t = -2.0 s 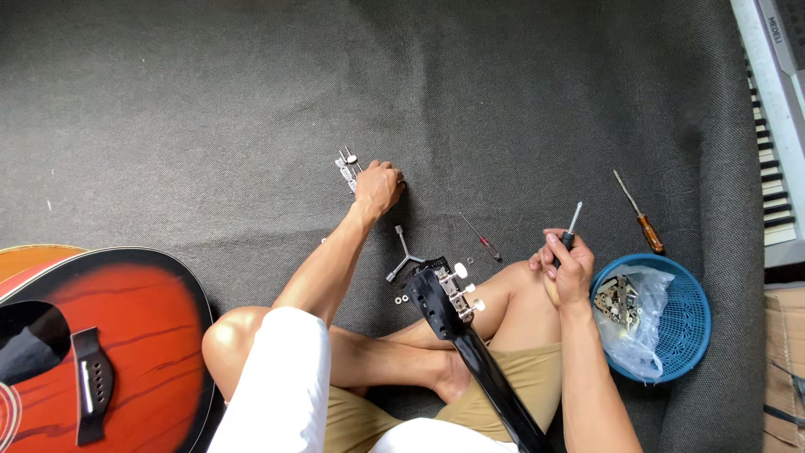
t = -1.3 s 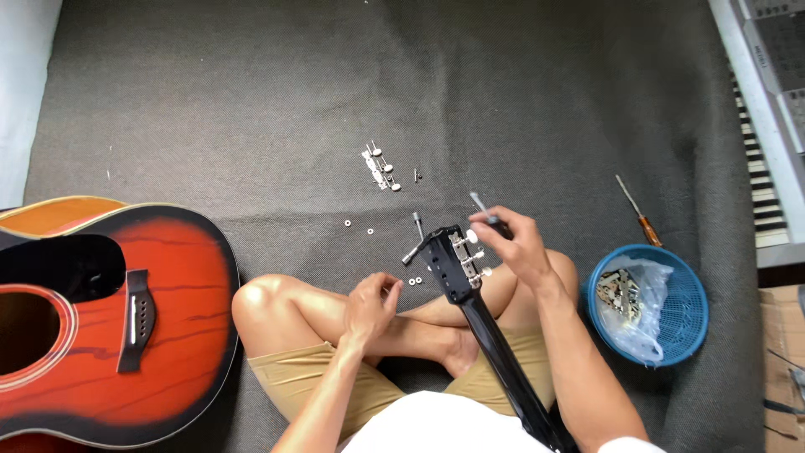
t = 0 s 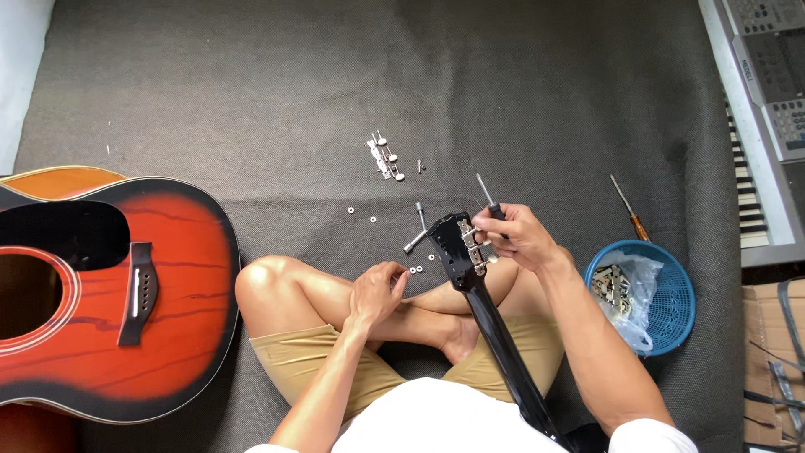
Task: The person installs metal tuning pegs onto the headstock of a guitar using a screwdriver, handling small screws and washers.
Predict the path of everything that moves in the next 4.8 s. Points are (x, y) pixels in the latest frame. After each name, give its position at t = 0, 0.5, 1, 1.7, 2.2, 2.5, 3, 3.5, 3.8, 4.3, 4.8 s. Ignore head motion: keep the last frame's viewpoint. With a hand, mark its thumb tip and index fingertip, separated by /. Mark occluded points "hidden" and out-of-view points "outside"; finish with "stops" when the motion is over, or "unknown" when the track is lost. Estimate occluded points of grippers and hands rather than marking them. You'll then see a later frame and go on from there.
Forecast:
black-handled screwdriver: (494, 208) (514, 179) (446, 161) (440, 162) (518, 184) (538, 251) (510, 278) (499, 277) (485, 265) (482, 266) (473, 264)
tuning key with white knob: (474, 229) (480, 193) (429, 171) stops
left hand: (408, 274)/(405, 274) (407, 287)/(403, 287) (406, 275)/(403, 278) (405, 271)/(403, 275) (408, 272)/(402, 279) (448, 264)/(435, 244) (474, 263)/(463, 255) (473, 264)/(462, 258) stops
right hand: (477, 224)/(477, 223) (483, 191)/(481, 185) (430, 172)/(433, 171) (428, 174)/(431, 173) (523, 192)/(524, 186) (540, 250)/(540, 238) (505, 276)/(504, 271) (490, 271)/(493, 269) (489, 261)/(503, 270) (490, 253)/(491, 254) (482, 264)/(479, 265)

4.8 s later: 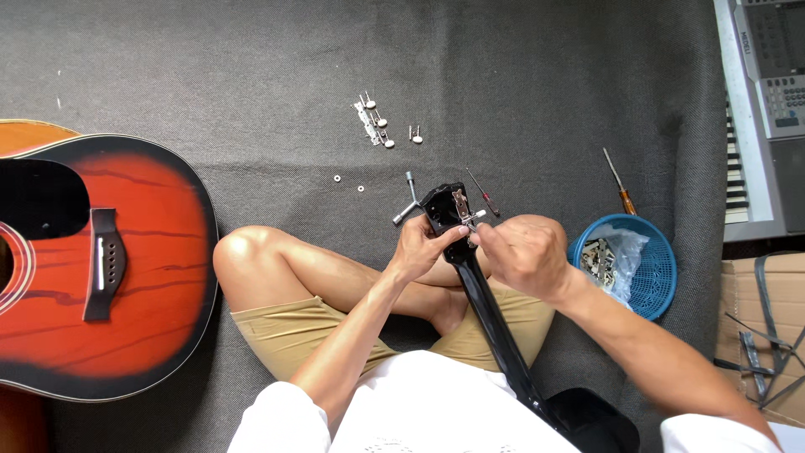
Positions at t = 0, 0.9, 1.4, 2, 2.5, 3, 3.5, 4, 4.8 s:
black-handled screwdriver: (475, 230) (481, 234) (478, 229) (495, 238) stops
right hand: (485, 231)/(481, 232) (542, 224)/(507, 261) (512, 217)/(504, 260) (487, 221)/(505, 234) (486, 239)/(494, 228) (493, 240)/(497, 228) (497, 242)/(493, 222) (494, 243)/(487, 217) (497, 237)/(495, 216)

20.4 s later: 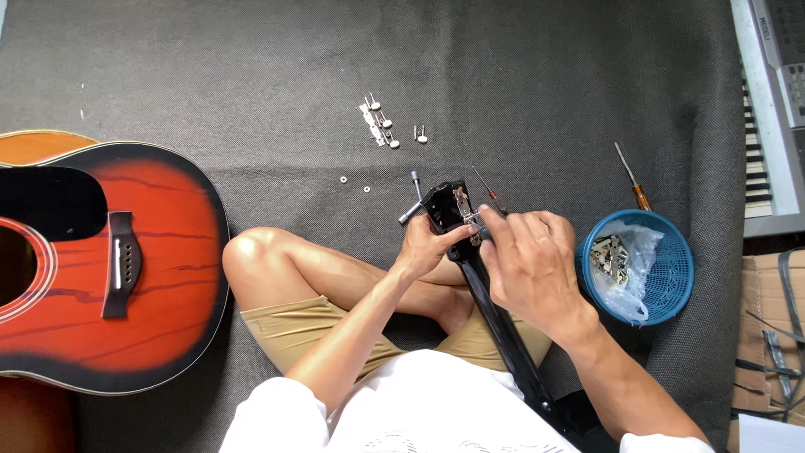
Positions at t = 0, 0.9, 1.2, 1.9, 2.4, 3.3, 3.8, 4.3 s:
black-handled screwdriver: (485, 234) (494, 248) (481, 244) (466, 243) (535, 209) (427, 121) (508, 135) (510, 206)
small metal tuner post: hidden hidden hidden (428, 238) (403, 186) (412, 124) (418, 112) (418, 112)
small tuner gear with screw: hidden (479, 233) (476, 230) (470, 226) (518, 188) (419, 116) stops
left hand: (474, 229)/(461, 229) (471, 232)/(461, 227) (473, 232)/(462, 227) (424, 221)/(437, 227) (409, 179)/(401, 179) (411, 128)/(412, 120) (400, 140)/(402, 140) (401, 219)/(405, 221)
right hand: (486, 240)/(481, 206) (483, 233)/(482, 226) (475, 232)/(476, 225) (470, 225)/(469, 229) (515, 191)/(519, 200) (421, 120)/(424, 118) (482, 135)/(481, 140) (484, 210)/(481, 209)

